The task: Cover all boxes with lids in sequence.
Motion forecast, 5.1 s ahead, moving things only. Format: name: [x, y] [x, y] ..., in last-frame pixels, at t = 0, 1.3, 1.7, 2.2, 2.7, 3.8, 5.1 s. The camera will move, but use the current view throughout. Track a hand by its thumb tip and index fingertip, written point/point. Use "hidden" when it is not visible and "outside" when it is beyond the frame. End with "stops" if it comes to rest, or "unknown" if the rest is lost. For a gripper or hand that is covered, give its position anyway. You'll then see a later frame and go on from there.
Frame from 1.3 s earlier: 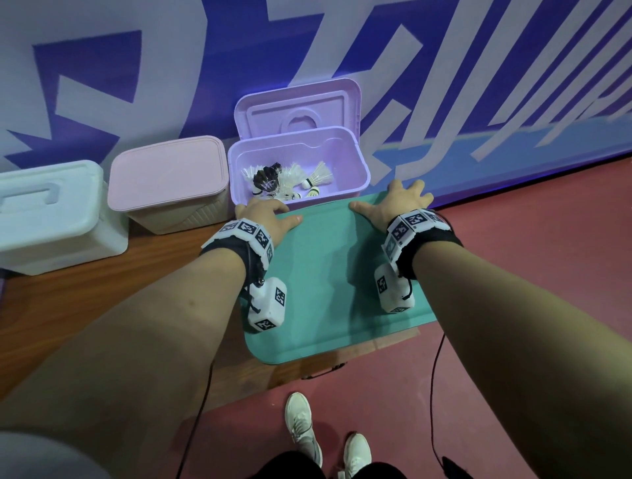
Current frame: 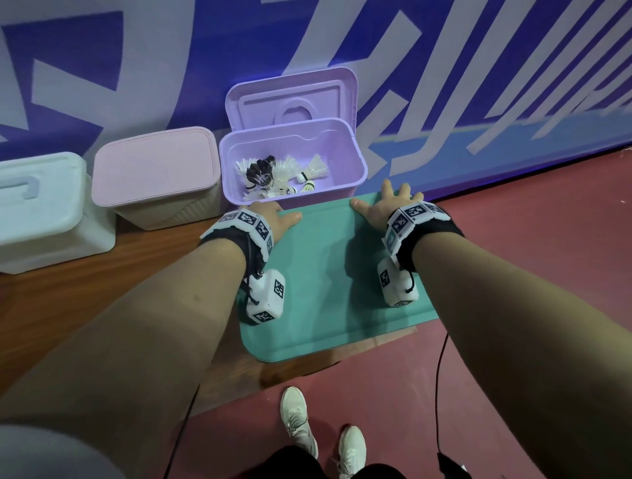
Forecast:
purple plastic lid with handle: [292, 102] [292, 102] [292, 102] [292, 102] [295, 104] [290, 138] [297, 141]
left hand: [299, 212]/[274, 210] [251, 123]/[234, 117] [255, 99]/[231, 92] [261, 94]/[231, 85] [261, 93]/[234, 90] [253, 143]/[226, 140] [269, 152]/[241, 154]
right hand: [352, 200]/[386, 183] [325, 103]/[347, 105] [329, 72]/[345, 72] [329, 77]/[346, 68] [324, 79]/[345, 69] [327, 138]/[339, 139] [337, 145]/[346, 139]

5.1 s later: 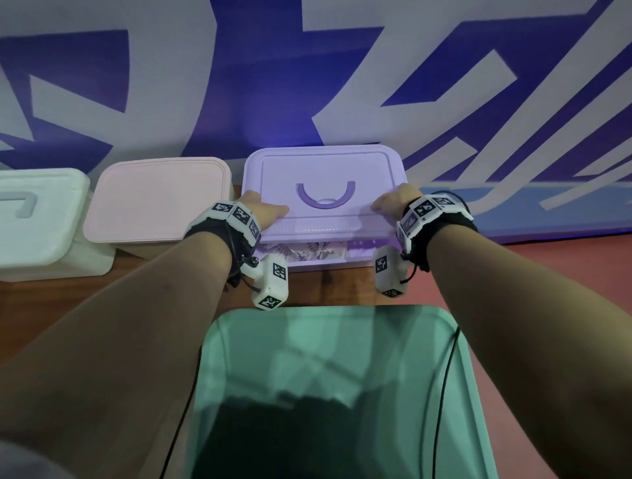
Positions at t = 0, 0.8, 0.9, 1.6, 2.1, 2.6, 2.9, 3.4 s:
purple plastic lid with handle: [325, 193] [321, 204] [322, 205] [326, 211] [324, 205] stops
left hand: [286, 206]/[255, 199] [283, 226]/[247, 213] [283, 228]/[248, 213] [289, 244]/[254, 216] [286, 236]/[250, 206] [301, 228]/[265, 181] [304, 236]/[266, 184] [306, 236]/[268, 184]
right hand: [372, 208]/[386, 197] [375, 205]/[400, 195] [376, 209]/[404, 196] [378, 233]/[387, 231] [372, 224]/[381, 227] [349, 212]/[380, 180] [346, 221]/[381, 177] [344, 223]/[380, 178]

